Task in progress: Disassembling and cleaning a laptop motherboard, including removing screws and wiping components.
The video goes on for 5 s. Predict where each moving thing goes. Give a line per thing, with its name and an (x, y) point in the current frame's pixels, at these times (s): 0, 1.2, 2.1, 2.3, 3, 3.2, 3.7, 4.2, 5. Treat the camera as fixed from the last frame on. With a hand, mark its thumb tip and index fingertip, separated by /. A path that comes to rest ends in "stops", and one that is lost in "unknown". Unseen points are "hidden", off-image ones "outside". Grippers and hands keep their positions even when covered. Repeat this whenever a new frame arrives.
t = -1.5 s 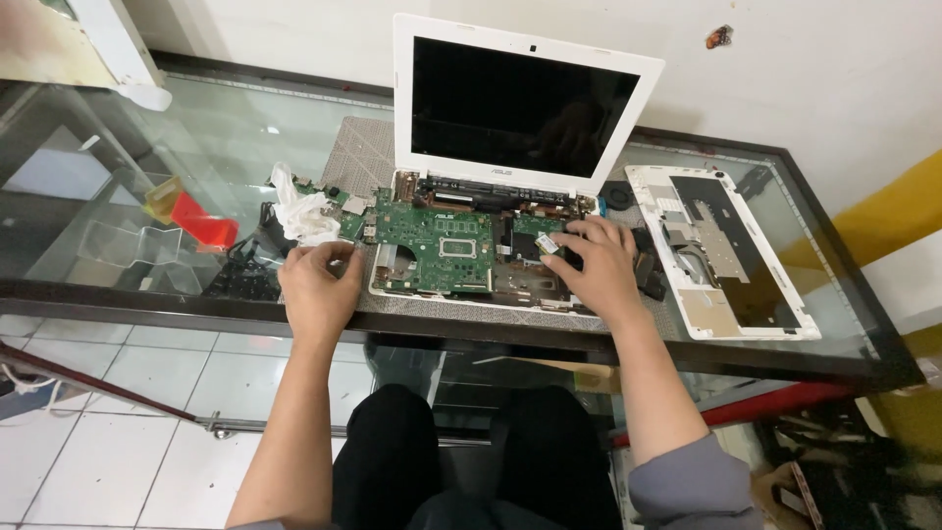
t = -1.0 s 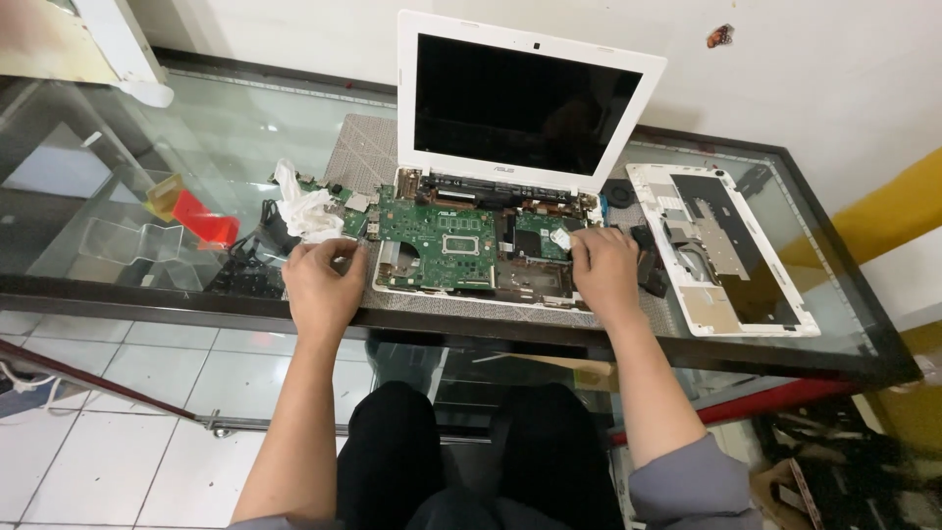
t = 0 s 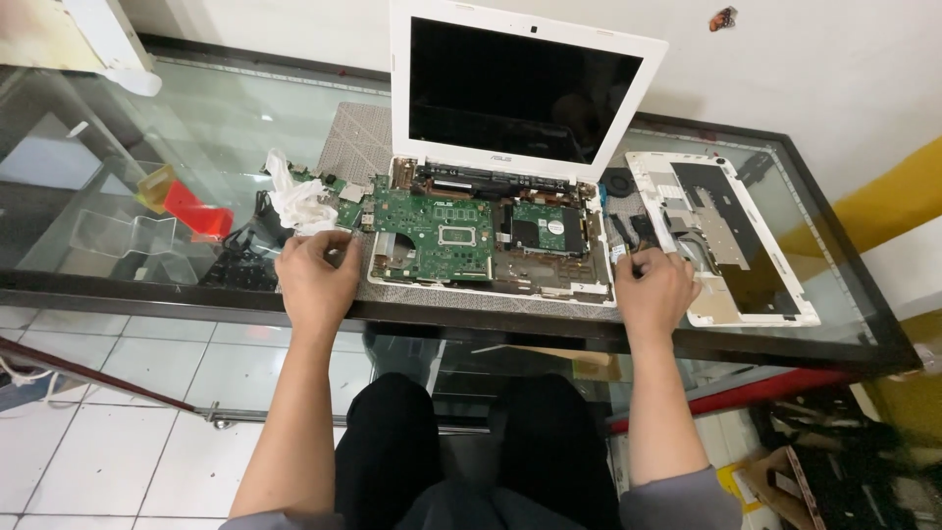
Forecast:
right hand: (628, 262)/(632, 265) (532, 261)/(533, 243) (528, 250)/(525, 245) (530, 249)/(529, 249) (621, 201)/(620, 197) (618, 205)/(614, 203) (620, 199)/(616, 193) (579, 225)/(560, 222) (557, 258)/(539, 254)

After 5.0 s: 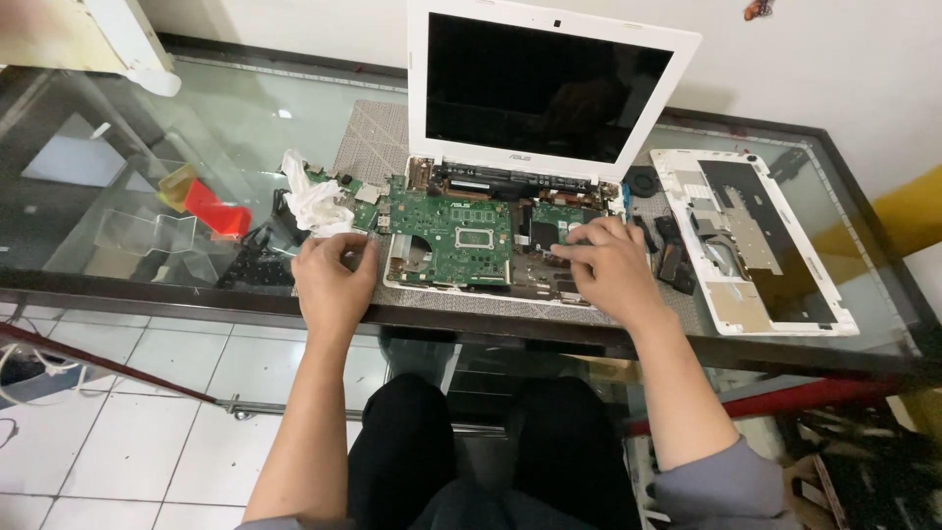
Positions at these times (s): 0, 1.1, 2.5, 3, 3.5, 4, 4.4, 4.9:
blue-handled screwdriver: (626, 200) (626, 200) (689, 209) (696, 215) (694, 212) (696, 207) (679, 211) (660, 217)
left hand: (370, 248)/(365, 246) (369, 249)/(366, 247) (370, 249)/(366, 247) (373, 249)/(367, 243) (366, 244)/(365, 241) (550, 259)/(533, 228) (556, 258)/(537, 224) (515, 256)/(482, 217)
right hand: (574, 262)/(556, 258) (642, 225)/(641, 212) (680, 216)/(716, 184) (677, 220)/(729, 192) (670, 219)/(693, 207) (673, 215)/(700, 206) (663, 219)/(686, 211) (636, 232)/(663, 217)

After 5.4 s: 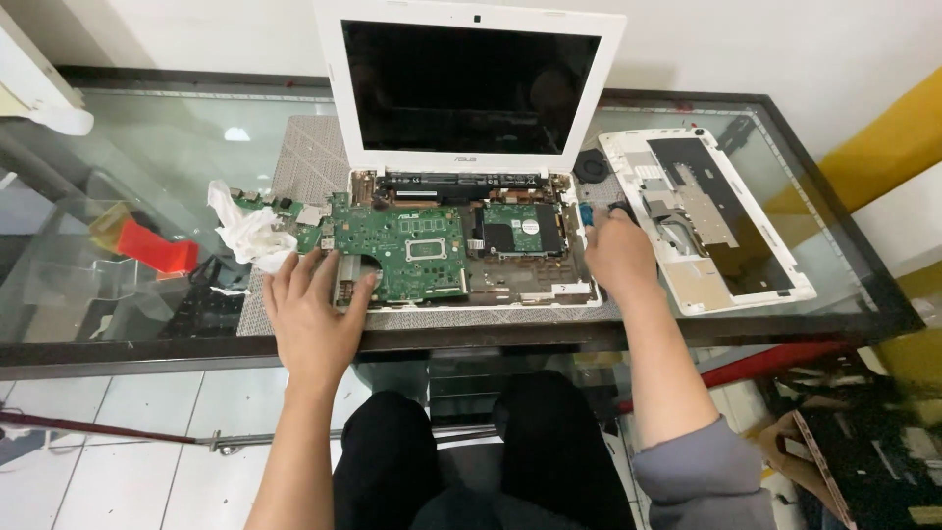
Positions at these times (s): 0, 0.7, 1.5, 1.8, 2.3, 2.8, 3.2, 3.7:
small black plastic bracket: (597, 218) (597, 218) (595, 217) (602, 211) (617, 163) (603, 166) (581, 175) (584, 179)
right hand: (591, 229)/(596, 216) (610, 265)/(614, 249) (595, 233)/(596, 216) (600, 218)/(605, 211) (598, 168)/(595, 160) (590, 175)/(587, 176) (572, 186)/(573, 187) (570, 185)/(571, 197)

